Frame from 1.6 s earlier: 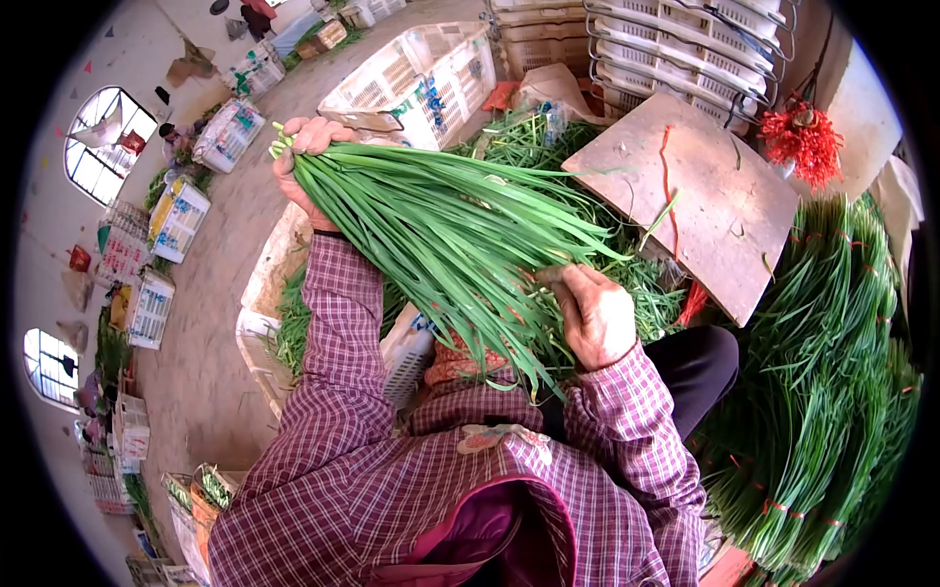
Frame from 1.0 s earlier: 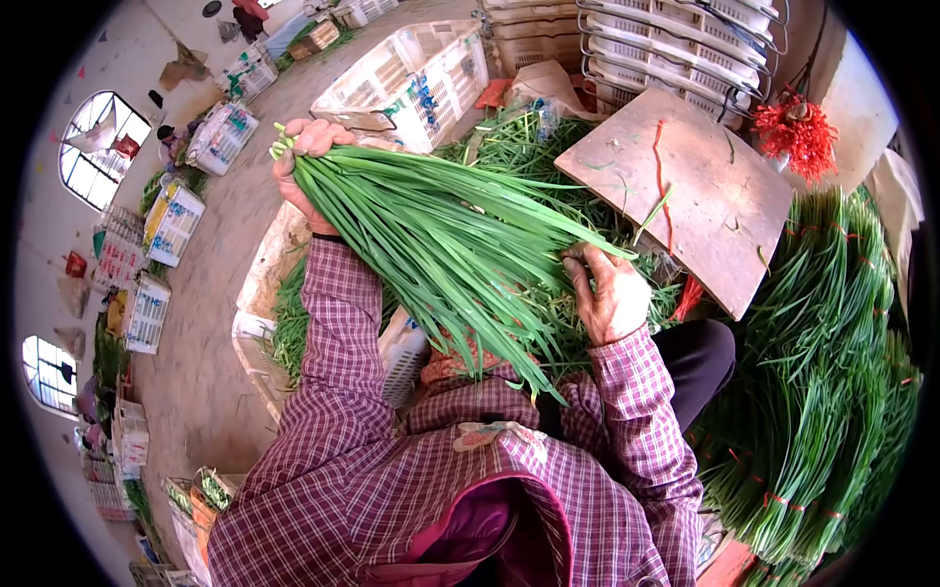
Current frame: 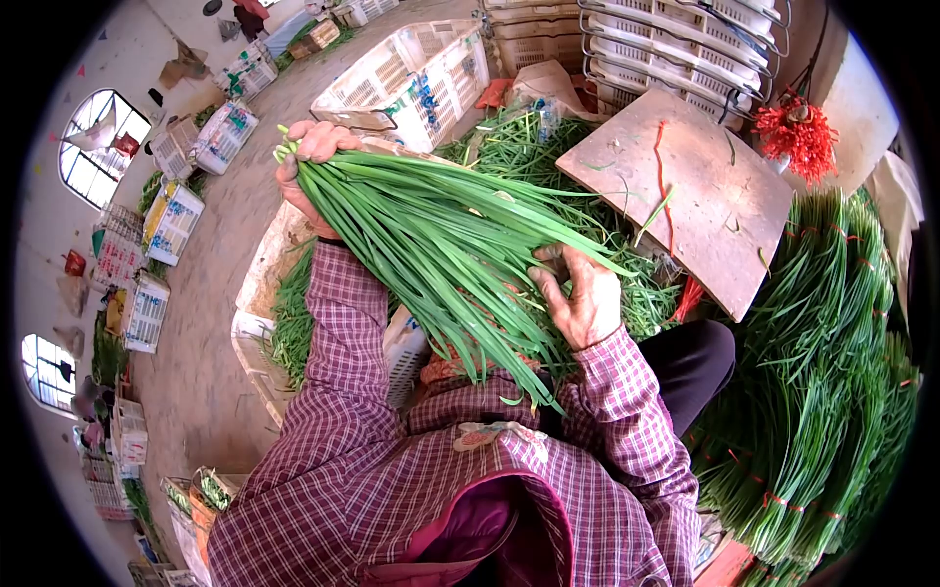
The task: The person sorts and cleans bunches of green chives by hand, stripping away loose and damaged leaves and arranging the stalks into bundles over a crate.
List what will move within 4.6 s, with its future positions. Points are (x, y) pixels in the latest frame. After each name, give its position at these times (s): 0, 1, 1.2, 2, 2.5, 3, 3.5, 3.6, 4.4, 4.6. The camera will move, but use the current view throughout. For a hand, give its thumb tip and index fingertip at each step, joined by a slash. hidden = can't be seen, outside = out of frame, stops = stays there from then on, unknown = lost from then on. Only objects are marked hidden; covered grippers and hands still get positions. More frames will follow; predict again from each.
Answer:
bunch of green chives: (433, 235) (440, 231) (422, 218) (511, 203) (488, 278) (441, 230) (430, 223) (429, 225) (454, 258) (461, 268)
left hand: (292, 164)/(291, 140) (310, 158)/(311, 132) (298, 148)/(300, 124) (401, 124)/(469, 84) (418, 195)/(495, 138) (329, 128)/(345, 123) (361, 132)/(377, 121) (368, 132)/(384, 120) (467, 171)/(463, 148) (486, 185)/(482, 159)
right hand: (537, 277)/(546, 247) (562, 247)/(571, 250) (597, 258)/(616, 265) (506, 237)/(506, 190) (515, 285)/(470, 299) (564, 297)/(563, 264) (476, 238)/(478, 224) (462, 242)/(465, 222) (562, 190)/(562, 168) (579, 187)/(575, 165)

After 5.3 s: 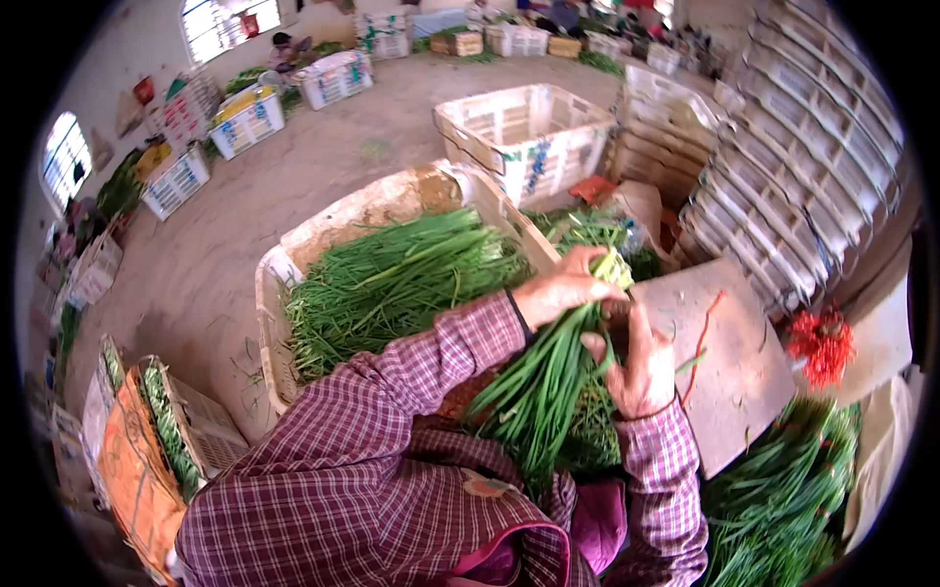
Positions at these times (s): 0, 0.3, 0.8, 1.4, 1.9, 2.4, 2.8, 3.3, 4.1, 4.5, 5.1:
bunch of green chives: (555, 367) (537, 388) (523, 402) (509, 413) (494, 409) (510, 414) (511, 311) (492, 276) (505, 288) (507, 285) (522, 288)
left hand: (622, 293)/(621, 279) (604, 286)/(630, 280) (549, 317)/(576, 325) (558, 366)/(582, 349) (535, 354)/(569, 327) (540, 346)/(556, 334) (489, 180)/(508, 160) (434, 133)/(450, 113) (466, 153)/(482, 133) (473, 149)/(485, 130) (495, 159)/(501, 136)
right hand: (593, 334)/(611, 308) (590, 317)/(586, 294) (568, 319)/(568, 316) (631, 277)/(615, 284) (599, 317)/(601, 290) (511, 327)/(505, 299) (542, 379)/(566, 312) (654, 370)/(656, 369) (694, 328)/(679, 328) (573, 365)/(586, 349) (579, 385)/(581, 378)

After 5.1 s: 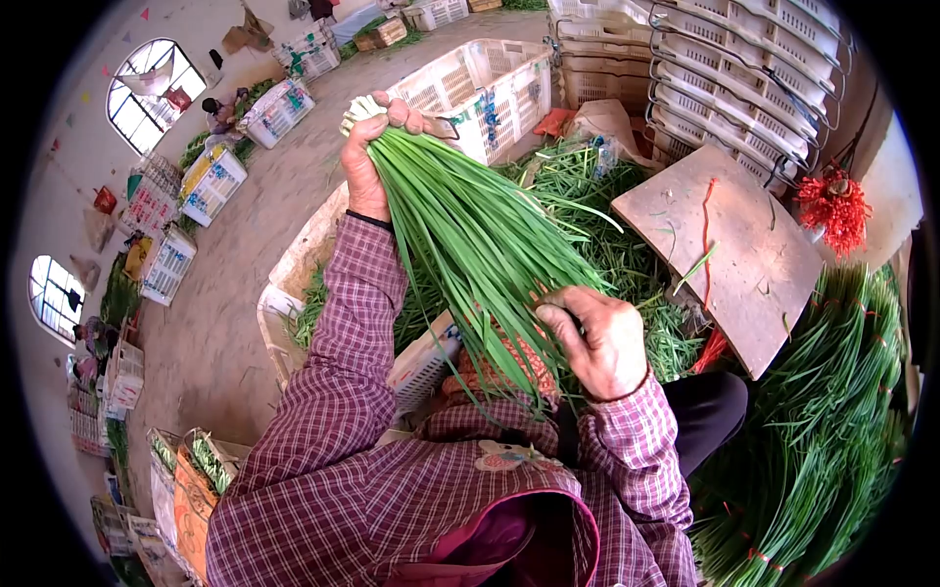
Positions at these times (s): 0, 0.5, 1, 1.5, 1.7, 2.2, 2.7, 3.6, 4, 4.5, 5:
bunch of green chives: (463, 235) (467, 235) (464, 242) (463, 265) (469, 268) (477, 263) (474, 264) (465, 267) (459, 268) stops
left hand: (380, 122)/(384, 99) (382, 129)/(387, 102) (382, 137)/(390, 112) (350, 143)/(361, 119) (355, 141)/(365, 117) (367, 137)/(375, 116) (366, 142)/(374, 120) (347, 144)/(356, 126) (338, 147)/(343, 131) stops
right hand: (558, 316)/(559, 308) (526, 293)/(540, 284) (509, 296)/(518, 286) (647, 268)/(669, 230) (597, 250)/(614, 220) (645, 296)/(640, 292) (572, 313)/(582, 303) (572, 360)/(586, 365) (663, 349)/(669, 344) (607, 330)/(616, 315) (609, 352)/(614, 344)

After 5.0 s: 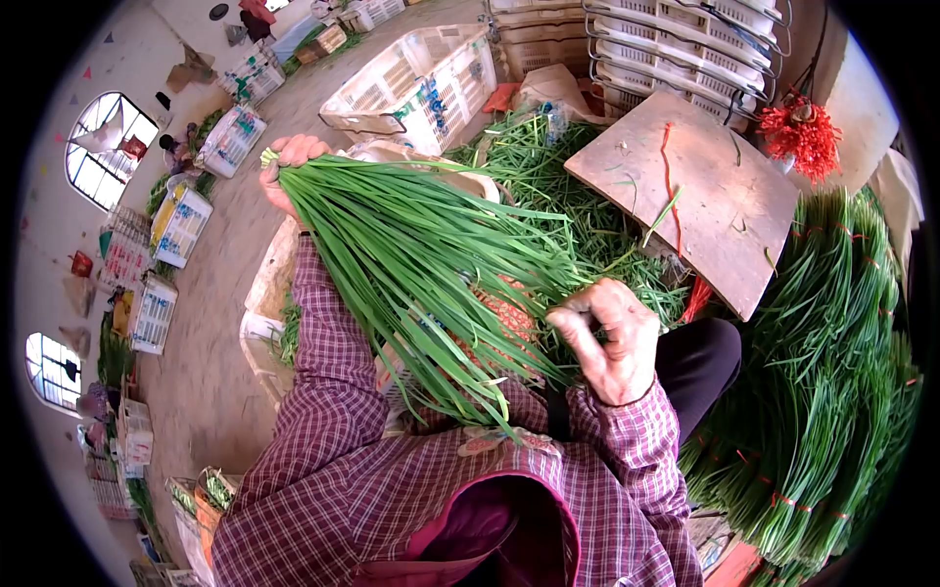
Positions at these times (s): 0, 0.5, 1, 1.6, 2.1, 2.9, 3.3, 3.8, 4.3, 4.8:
bunch of green chives: (408, 261) (408, 259) (404, 265) (402, 277) (404, 297) (409, 301) (407, 300) (405, 299) (408, 293) (406, 285)
left hand: (271, 170)/(274, 150) (268, 172)/(272, 148) (255, 183)/(259, 163) (244, 211)/(246, 175) (229, 226)/(226, 194) (224, 223)/(225, 196) (222, 228)/(224, 199) (225, 228)/(224, 197) (235, 222)/(235, 187) (247, 212)/(250, 186)
right hand: (568, 317)/(571, 307) (527, 308)/(527, 296) (628, 303)/(625, 313) (607, 299)/(607, 291) (602, 284)/(601, 279) (559, 317)/(553, 308) (586, 288)/(577, 291) (566, 296)/(565, 289) (633, 263)/(617, 275) (600, 326)/(603, 318)

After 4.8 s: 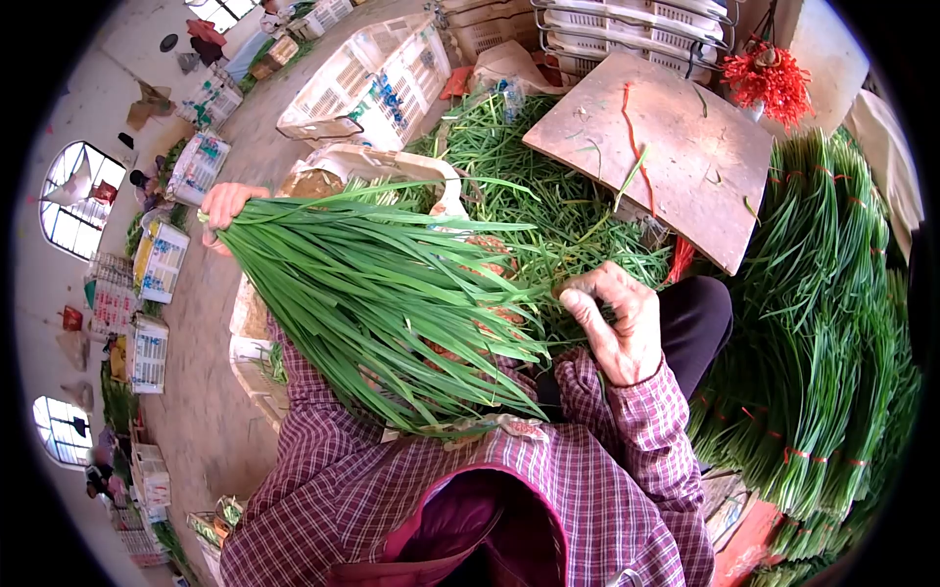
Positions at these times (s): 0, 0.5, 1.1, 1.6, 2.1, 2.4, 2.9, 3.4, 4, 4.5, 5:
bunch of green chives: (370, 286) (374, 284) (380, 279) (379, 276) (411, 236) (408, 208) (405, 234) (403, 239) (410, 228) (400, 224) (396, 226)
left hand: (204, 242)/(204, 215) (207, 237)/(207, 209) (220, 228)/(219, 204) (222, 219)/(223, 207) (264, 186)/(283, 177) (272, 197)/(290, 185) (271, 192)/(293, 181) (272, 188)/(288, 184) (274, 181)/(297, 171) (273, 175)/(287, 175) (268, 171)/(283, 168)
right hand: (568, 302)/(571, 293) (530, 260)/(534, 257) (566, 319)/(566, 296) (517, 298)/(512, 278) (695, 226)/(678, 226) (629, 258)/(633, 239) (573, 268)/(570, 255) (494, 256)/(516, 238) (519, 284)/(518, 250) (470, 282)/(470, 260) (476, 265)/(473, 260)

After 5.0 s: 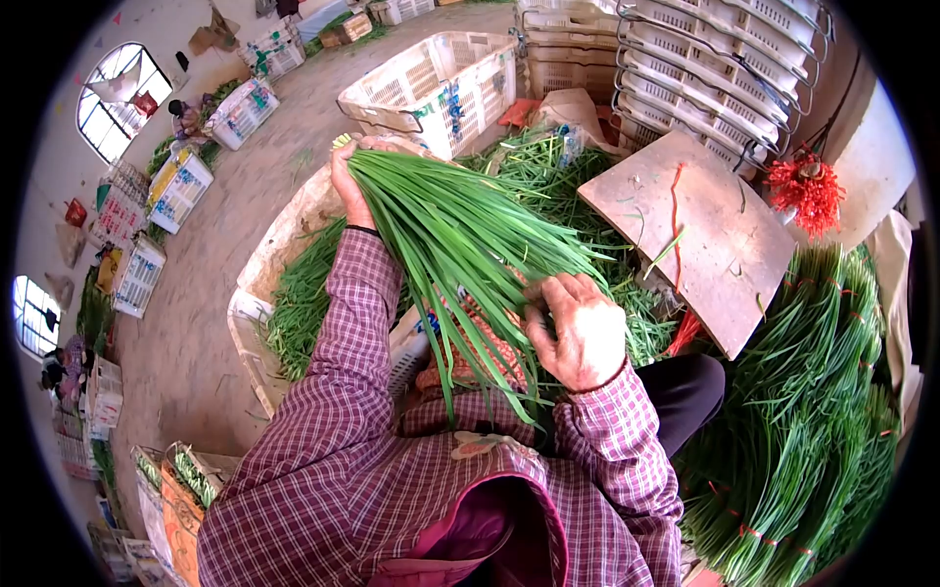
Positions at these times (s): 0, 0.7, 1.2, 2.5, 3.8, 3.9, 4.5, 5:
bunch of green chives: (455, 238) (468, 239) (460, 236) (471, 240) (474, 238) (475, 238) (482, 193) (493, 201)
left hand: (348, 143)/(364, 145) (354, 137)/(364, 126) (352, 134)/(359, 127) (354, 141)/(363, 142) (357, 146)/(370, 149) (359, 145)/(373, 149) (359, 169)/(382, 162) (370, 168)/(391, 163)
right hand: (543, 298)/(535, 293) (643, 317)/(638, 321) (547, 284)/(570, 291) (552, 330)/(565, 334) (557, 349)/(601, 328) (546, 330)/(586, 327) (675, 338)/(672, 330) (621, 271)/(646, 246)

